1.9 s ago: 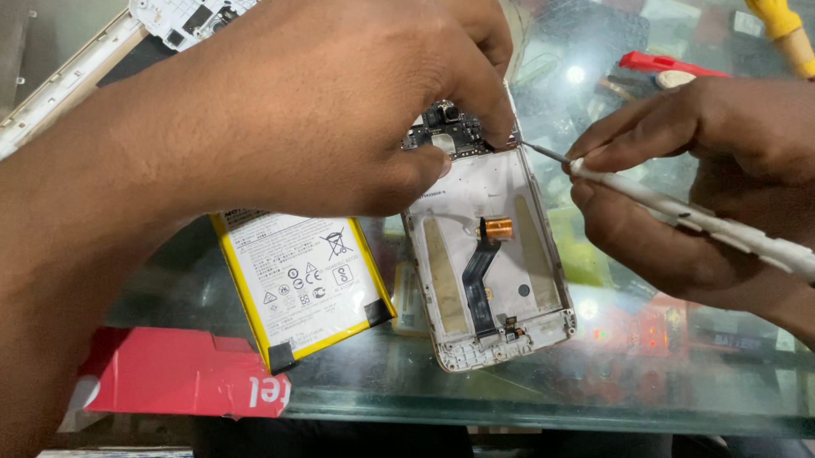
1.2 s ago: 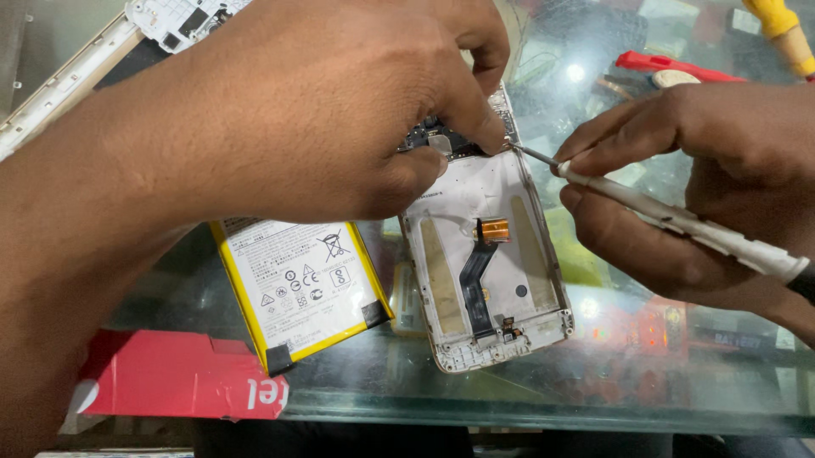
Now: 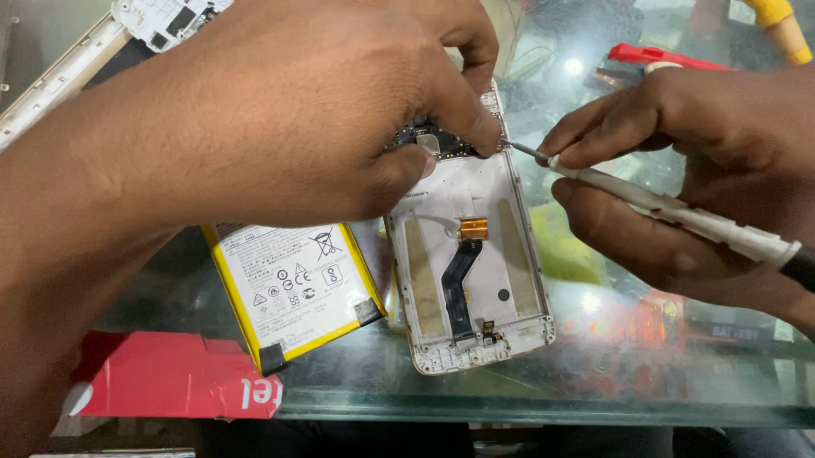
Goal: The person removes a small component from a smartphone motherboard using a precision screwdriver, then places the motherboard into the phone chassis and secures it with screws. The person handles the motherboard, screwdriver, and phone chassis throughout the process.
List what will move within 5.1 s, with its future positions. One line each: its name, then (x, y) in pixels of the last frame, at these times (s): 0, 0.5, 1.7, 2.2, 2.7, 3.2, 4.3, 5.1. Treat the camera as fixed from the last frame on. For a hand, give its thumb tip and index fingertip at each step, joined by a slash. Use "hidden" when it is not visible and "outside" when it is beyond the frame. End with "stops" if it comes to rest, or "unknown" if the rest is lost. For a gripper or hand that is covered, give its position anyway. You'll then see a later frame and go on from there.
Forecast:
white precision screwdriver with black cap: (666, 210) (666, 212) (669, 210) (668, 213) (672, 222) (665, 224) (665, 216) (669, 230)
left hand: (411, 156)/(485, 142) (412, 154)/(480, 145) (413, 161)/(478, 146) (408, 158)/(469, 150) (414, 154)/(474, 152) (407, 169)/(462, 137) (410, 173)/(465, 141) (408, 169)/(473, 140)
right hand: (568, 181)/(587, 158) (567, 190)/(581, 162) (570, 180)/(591, 165) (557, 180)/(578, 160) (563, 183)/(588, 167) (560, 190)/(585, 167) (556, 188)/(579, 165) (562, 199)/(586, 172)

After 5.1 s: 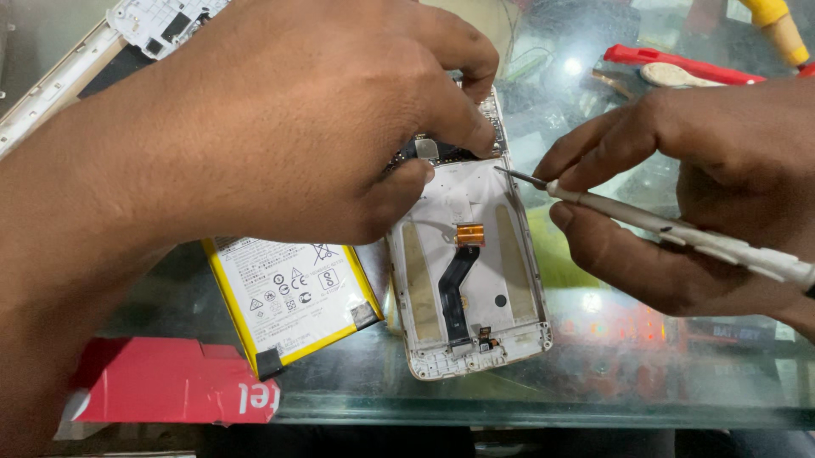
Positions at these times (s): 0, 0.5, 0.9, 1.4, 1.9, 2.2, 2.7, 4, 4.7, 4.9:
white precision screwdriver with black cap: (667, 230) (675, 216) (669, 207) (665, 213) (654, 237) (680, 188) (669, 206) (663, 224) (636, 254) (646, 241)
smartphone motherboard: (432, 148) (452, 154) (436, 150) stops
left hand: (405, 172)/(469, 143) (419, 179)/(470, 148) (416, 180)/(470, 154) (418, 181)/(470, 152) (417, 178)/(471, 150) (411, 164)/(464, 148) (408, 161)/(456, 143) (415, 169)/(449, 150) (422, 173)/(455, 143) (420, 175)/(453, 139)
right hand: (560, 200)/(583, 173) (570, 195)/(593, 176) (564, 185)/(587, 168) (579, 198)/(593, 174) (571, 210)/(582, 178) (567, 173)/(585, 149) (565, 179)/(584, 166) (550, 192)/(588, 171) (551, 219)/(562, 199) (560, 206)/(568, 193)

